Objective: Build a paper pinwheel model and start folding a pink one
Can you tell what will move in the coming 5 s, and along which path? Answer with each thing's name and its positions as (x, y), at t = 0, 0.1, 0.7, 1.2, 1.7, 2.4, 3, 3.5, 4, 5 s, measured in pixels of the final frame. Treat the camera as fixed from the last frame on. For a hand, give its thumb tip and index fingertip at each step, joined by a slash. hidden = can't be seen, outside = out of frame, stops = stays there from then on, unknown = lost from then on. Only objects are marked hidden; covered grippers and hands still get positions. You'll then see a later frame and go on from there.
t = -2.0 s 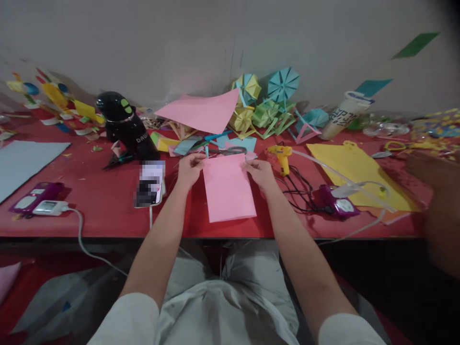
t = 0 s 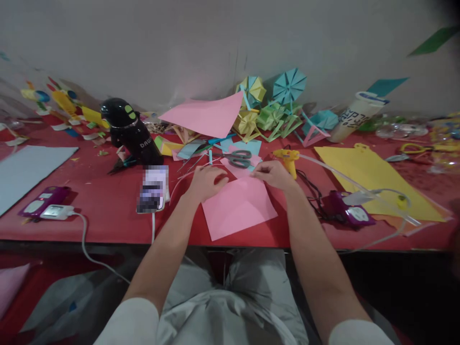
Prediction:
pink paper sheet: (239, 207) (235, 207) (222, 208) (234, 196) (242, 191) (235, 195) (224, 187) (222, 194) (237, 188) (233, 161)
left hand: (226, 179)/(228, 176) (233, 179)/(234, 180) (231, 178)/(234, 179) (220, 177)/(221, 180) (212, 176)/(213, 178) (210, 171)/(213, 173) (198, 167)/(202, 167) (226, 171)/(229, 171) (209, 172)/(212, 172) (212, 161)/(211, 163)
right hand: (248, 175)/(255, 178) (244, 175)/(250, 177) (238, 175)/(240, 179) (252, 166)/(251, 168) (263, 163)/(261, 163) (223, 172)/(223, 175) (256, 167)/(253, 166) (239, 172)/(234, 172) (253, 167)/(249, 167) (261, 162)/(265, 160)

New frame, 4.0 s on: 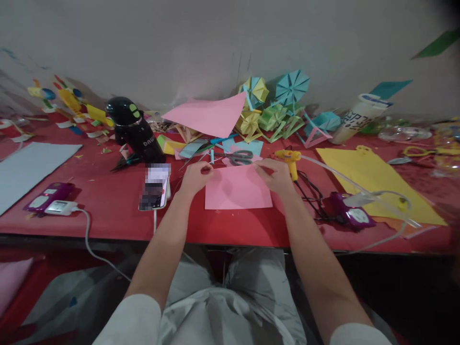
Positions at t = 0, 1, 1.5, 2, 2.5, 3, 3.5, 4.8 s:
pink paper sheet: (238, 188) (235, 160) (226, 165) (226, 186) (232, 191) (229, 206) (228, 203) (227, 200)
left hand: (211, 171)/(214, 171) (214, 160)/(213, 162) (213, 157)/(210, 164) (224, 164)/(222, 170) (202, 174)/(202, 174) (219, 186)/(224, 179) (222, 187)/(225, 175) (223, 186)/(224, 173)
right hand: (255, 167)/(250, 167) (262, 163)/(266, 160) (248, 170)/(245, 161) (246, 165)/(229, 194) (254, 181)/(253, 175) (252, 188)/(251, 185) unknown

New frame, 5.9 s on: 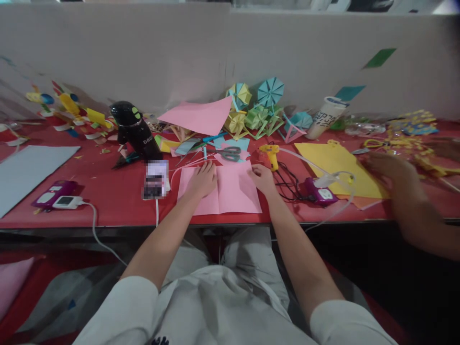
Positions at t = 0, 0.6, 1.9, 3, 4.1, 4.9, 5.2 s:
pink paper sheet: (220, 189) (219, 187) (217, 183) (217, 182) (218, 178) stops

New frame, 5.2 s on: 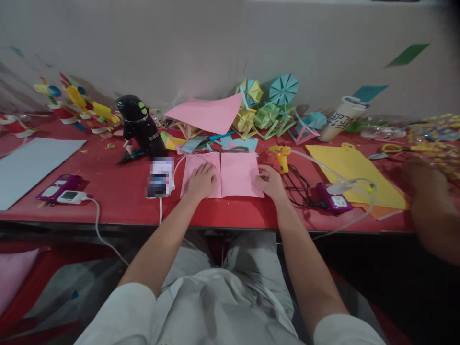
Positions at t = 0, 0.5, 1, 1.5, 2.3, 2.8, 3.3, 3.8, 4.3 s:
pink paper sheet: (224, 175) (237, 174) (241, 174) (242, 174) (249, 171) (232, 161) (226, 168) (222, 159) (230, 164)
left hand: (213, 176)/(214, 167) (215, 178)/(216, 170) (215, 178)/(214, 170) (215, 182)/(215, 171) (215, 177)/(217, 172) (227, 154)/(228, 150) (213, 140)/(221, 146) (212, 144)/(216, 149) (221, 151)/(214, 148)
right hand: (255, 177)/(256, 169) (254, 178)/(257, 171) (254, 180)/(259, 171) (257, 189)/(258, 175) (265, 188)/(266, 171) (244, 162)/(244, 152) (236, 163)/(227, 160) (228, 169)/(223, 154) (233, 160)/(231, 157)

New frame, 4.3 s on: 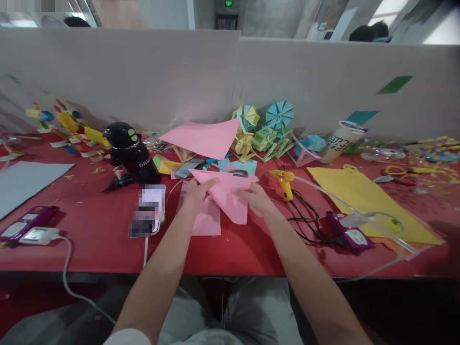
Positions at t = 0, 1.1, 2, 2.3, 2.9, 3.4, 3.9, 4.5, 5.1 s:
left hand: (220, 179)/(212, 174) (214, 174)/(204, 175) (202, 168)/(201, 168) (200, 168)/(199, 168) (196, 166)/(198, 165) (205, 174)/(200, 165) stops
right hand: (233, 190)/(231, 185) (236, 184)/(235, 186) (237, 183)/(238, 177) (238, 184)/(238, 178) (240, 184)/(240, 178) (242, 183)/(242, 176) (242, 183)/(243, 179) stops

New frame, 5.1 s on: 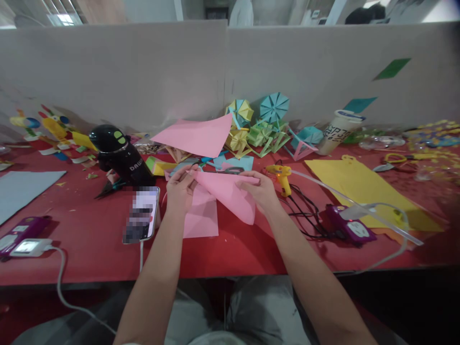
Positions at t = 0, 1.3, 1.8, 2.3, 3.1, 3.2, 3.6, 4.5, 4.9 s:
left hand: (195, 171)/(189, 167) (196, 171)/(190, 167) (196, 171)/(190, 167) (214, 178)/(210, 171) (213, 176)/(211, 179) (210, 175)/(210, 181) (207, 174)/(207, 178) (200, 172)/(197, 171) (194, 171)/(193, 174)

